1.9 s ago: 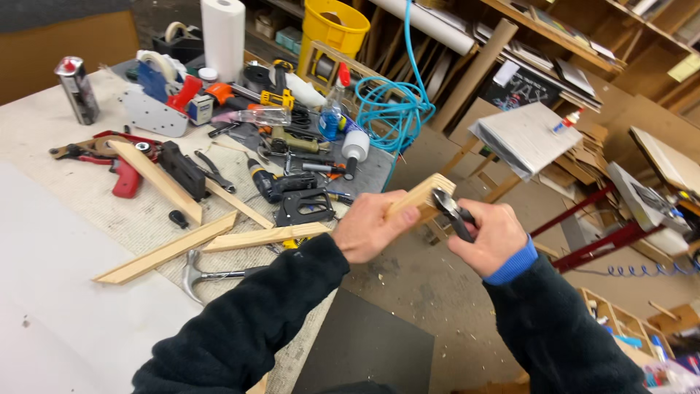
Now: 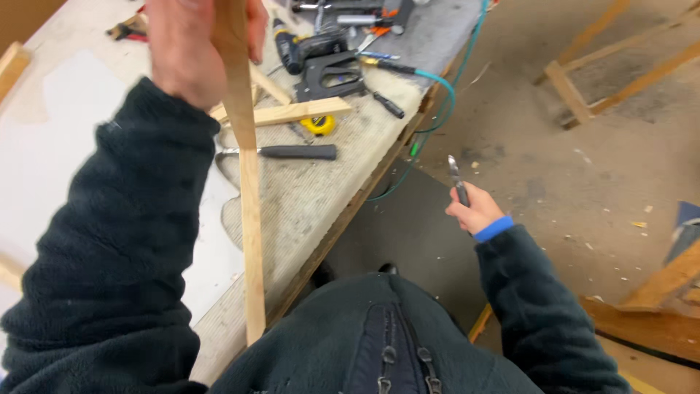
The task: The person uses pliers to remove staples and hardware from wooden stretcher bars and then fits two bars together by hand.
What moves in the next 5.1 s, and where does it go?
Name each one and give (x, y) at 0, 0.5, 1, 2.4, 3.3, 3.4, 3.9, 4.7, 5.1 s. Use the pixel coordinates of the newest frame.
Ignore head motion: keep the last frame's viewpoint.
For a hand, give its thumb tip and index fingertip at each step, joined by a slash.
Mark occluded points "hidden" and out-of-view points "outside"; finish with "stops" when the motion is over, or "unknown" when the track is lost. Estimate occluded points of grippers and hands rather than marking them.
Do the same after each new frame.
L-shaped wooden stretcher bar piece: (247, 142) (217, 115) outside outside (227, 100) (230, 101) (222, 85) (253, 79) (251, 80)
black-handled cutting pliers: (459, 186) (459, 141) outside outside (446, 66) (432, 90) (373, 152) (383, 175) (388, 196)
left hand: outside/(258, 18) outside (298, 9)/outside (297, 4)/outside outside outside outside/(253, 1) outside outside
right hand: (448, 208)/(458, 203) (454, 168)/(461, 158) (401, 63)/outside (364, 14)/(389, 4) (416, 113)/(438, 108) (407, 135)/(421, 131) (378, 164)/(393, 152) (383, 193)/(381, 190) (385, 209)/(385, 208)

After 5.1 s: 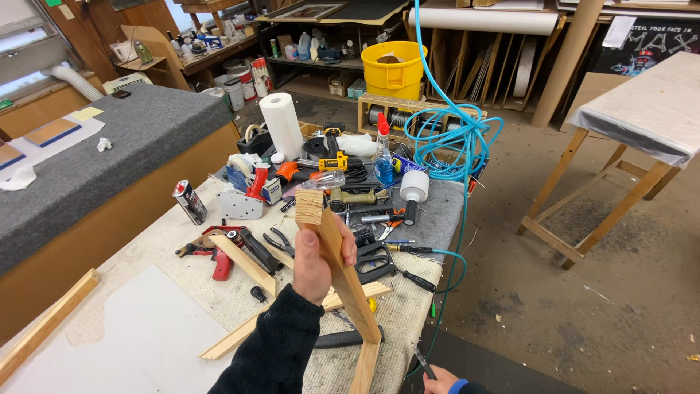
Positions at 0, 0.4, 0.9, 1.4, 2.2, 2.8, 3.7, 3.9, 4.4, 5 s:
L-shaped wooden stretcher bar piece: (350, 293) (345, 290) (338, 291) (372, 283) (344, 245) (328, 252) (388, 275) (378, 269) (391, 302) (409, 304)
black-handled cutting pliers: (424, 366) (419, 348) (412, 326) (403, 314) stops
left hand: (309, 235)/(343, 236) (306, 221)/(345, 233) (300, 218)/(339, 232) (380, 252)/(369, 243) (332, 211)/(331, 209) (299, 242)/(301, 226) (348, 249)/(310, 203) (300, 205)/(306, 199) (387, 221)/(386, 201) (387, 210)/(373, 205)

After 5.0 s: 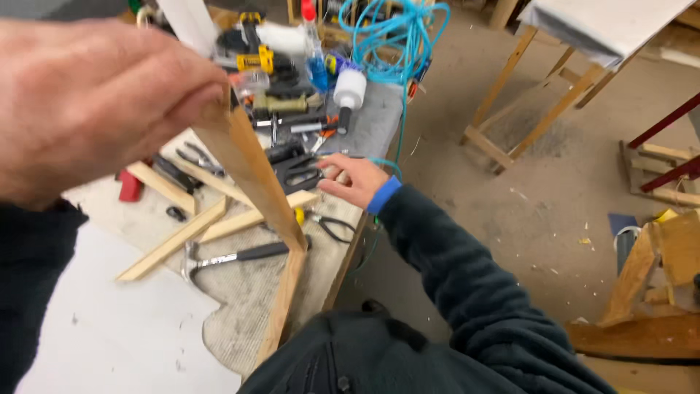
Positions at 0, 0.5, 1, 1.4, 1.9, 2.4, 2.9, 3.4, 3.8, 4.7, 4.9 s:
L-shaped wooden stretcher bar piece: (273, 206) (254, 218) (232, 216) (216, 225) (213, 227) (212, 229) (218, 229) (224, 228) (226, 225) (258, 189) (271, 169)
black-handled cutting pliers: (330, 225) (326, 219) (388, 113) (354, 114) (353, 106) (352, 111) (358, 114) (380, 107) (348, 116) (304, 117) (288, 111)
left hand: (232, 88)/(212, 82) (233, 141)/(233, 89) (262, 135)/(255, 111) (271, 136)/(251, 114) (274, 142)/(251, 115) (278, 143)/(254, 119) (278, 143)/(267, 111) (282, 148)/(270, 113) (272, 142)/(262, 107) (236, 136)/(232, 106) (276, 164)/(219, 105)
right hand: (321, 184)/(318, 168) (329, 233)/(339, 220) (412, 163)/(413, 98) (393, 162)/(398, 90) (388, 157)/(405, 83) (386, 154)/(398, 139) (364, 181)/(368, 156) (408, 156)/(400, 122) (362, 183)/(362, 153) (332, 163)/(322, 147) (325, 158)/(320, 139)

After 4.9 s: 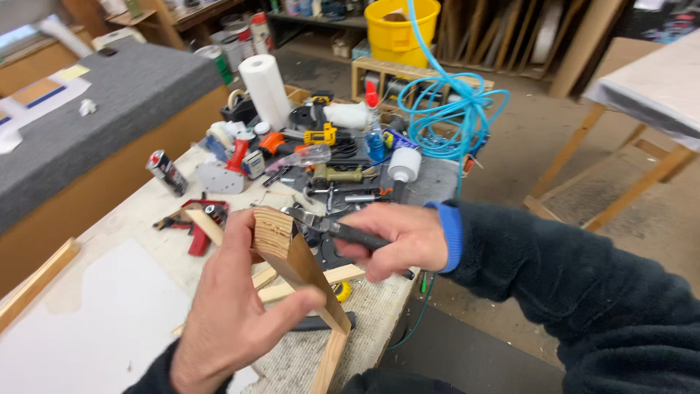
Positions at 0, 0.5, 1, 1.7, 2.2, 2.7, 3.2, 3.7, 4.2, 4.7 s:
L-shaped wooden stretcher bar piece: (318, 291) (327, 262) (330, 246) (301, 283) (329, 380) outside outside outside outside outside
black-handled cutting pliers: (341, 231) (362, 215) (339, 249) (346, 250) stops
left hand: (324, 292)/(279, 221) (297, 249)/(276, 229) (264, 231)/(254, 223) (252, 218)/(249, 216) outside outside outside outside outside outside
right hand: (372, 277)/(369, 255) (392, 248)/(375, 249) (342, 287)/(344, 270) (307, 292)/(273, 280) (291, 271)/(297, 265) unknown

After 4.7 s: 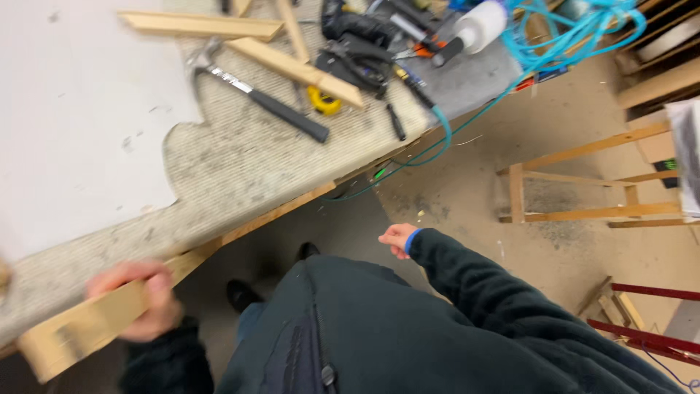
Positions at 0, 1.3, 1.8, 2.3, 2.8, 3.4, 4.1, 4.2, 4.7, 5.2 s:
L-shaped wooden stretcher bar piece: (188, 260) (160, 263) (142, 285) (126, 291) (113, 303) (124, 316) (145, 306) (155, 298) (134, 297) (78, 343)
black-handled cutting pliers: (359, 66) (359, 66) (348, 65) (415, 56) (225, 205) (49, 391) outside outside outside (144, 241)
left hand: (164, 272)/(167, 272) (143, 284)/(140, 271) (132, 296)/(131, 287) (157, 280)/(153, 274) (160, 308)/(151, 276) (137, 326)/(138, 323) (159, 337)/(153, 318) (164, 330)/(155, 315) (158, 317)/(143, 320) (118, 353)/(97, 352)
right hand: (381, 239)/(387, 245) (351, 81)/(360, 48) (354, 88)/(363, 67) (421, 28)/(426, 29) (282, 250)/(258, 220) outside/(113, 359) outside outside outside (192, 262)/(205, 244)

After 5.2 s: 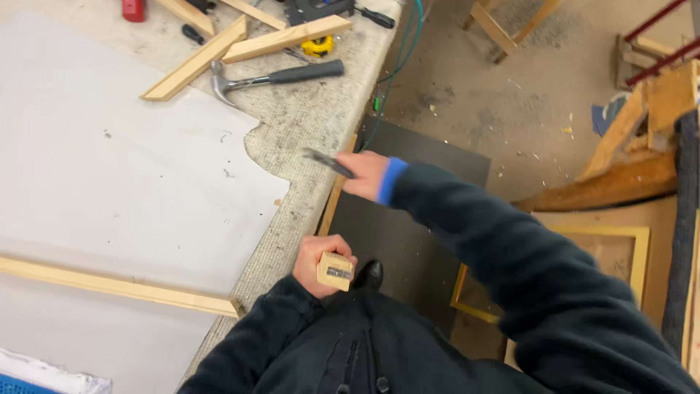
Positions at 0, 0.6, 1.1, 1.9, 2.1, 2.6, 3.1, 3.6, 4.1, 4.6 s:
L-shaped wooden stretcher bar piece: (334, 268) (338, 268) (343, 262) (347, 253) (346, 251) (351, 250) (347, 251) (345, 251) (349, 249) (352, 246)
black-handled cutting pliers: (330, 163) (297, 134) (327, 127) (346, 133) (330, 154) (345, 146) (432, 214) (405, 257) (401, 263) (394, 265)
left hand: (359, 258)/(348, 265) (363, 254)/(347, 260) (365, 253)/(348, 255) (365, 243)/(352, 246) (366, 244)/(352, 246) (367, 253)/(350, 244) (370, 248)/(356, 248) (367, 245)/(356, 247) (364, 238)/(352, 242) (366, 240)/(353, 241)
right hand: (348, 188)/(344, 176) (314, 150)/(313, 140) (330, 142)/(337, 139) (348, 158)/(348, 155) (346, 156)/(350, 155) (352, 166)/(339, 168) (423, 246)/(418, 226) (441, 284)/(402, 246) (434, 292)/(414, 270) (384, 268)/(391, 262)

